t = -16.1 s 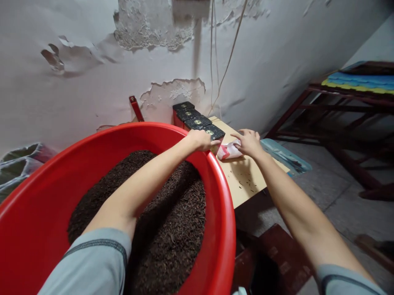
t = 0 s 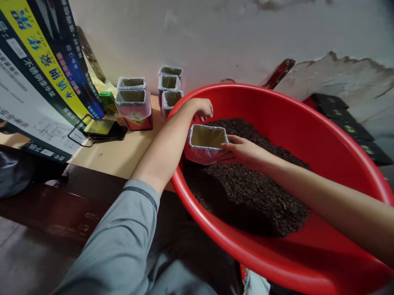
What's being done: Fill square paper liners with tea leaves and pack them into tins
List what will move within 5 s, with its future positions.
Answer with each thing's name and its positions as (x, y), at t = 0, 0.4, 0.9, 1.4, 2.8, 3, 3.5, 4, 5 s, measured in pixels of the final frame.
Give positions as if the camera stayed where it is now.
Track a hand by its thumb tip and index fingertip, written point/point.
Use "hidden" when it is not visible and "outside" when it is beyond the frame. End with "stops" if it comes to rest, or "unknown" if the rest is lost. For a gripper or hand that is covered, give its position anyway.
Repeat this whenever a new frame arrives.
handful of dark tea leaves: hidden hidden hidden (249, 143) (231, 105) (230, 105) hidden hidden hidden
right hand: (221, 146)/(217, 138) (234, 123)/(234, 124) (239, 150)/(249, 134) (246, 148)/(247, 138) (232, 82)/(228, 88) (228, 85)/(227, 96) (240, 118)/(241, 108) (244, 151)/(241, 144) (198, 140)/(194, 138)

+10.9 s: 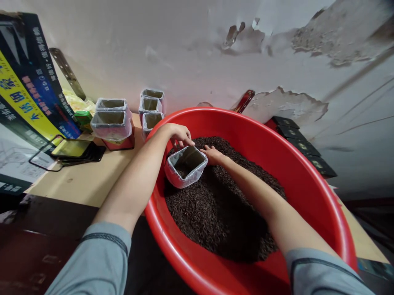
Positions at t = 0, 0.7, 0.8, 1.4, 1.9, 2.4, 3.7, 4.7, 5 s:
left hand: (195, 149)/(191, 146) (194, 150)/(189, 146) (194, 150)/(190, 146) (186, 149)/(191, 147) (195, 148)/(192, 145) stops
right hand: (203, 166)/(197, 155) (215, 150)/(207, 145) (213, 148)/(204, 143) (194, 165)/(180, 159) (217, 180)/(205, 157) (212, 180)/(204, 162) (193, 171)/(178, 153) (222, 187)/(209, 178) (222, 186)/(209, 177)

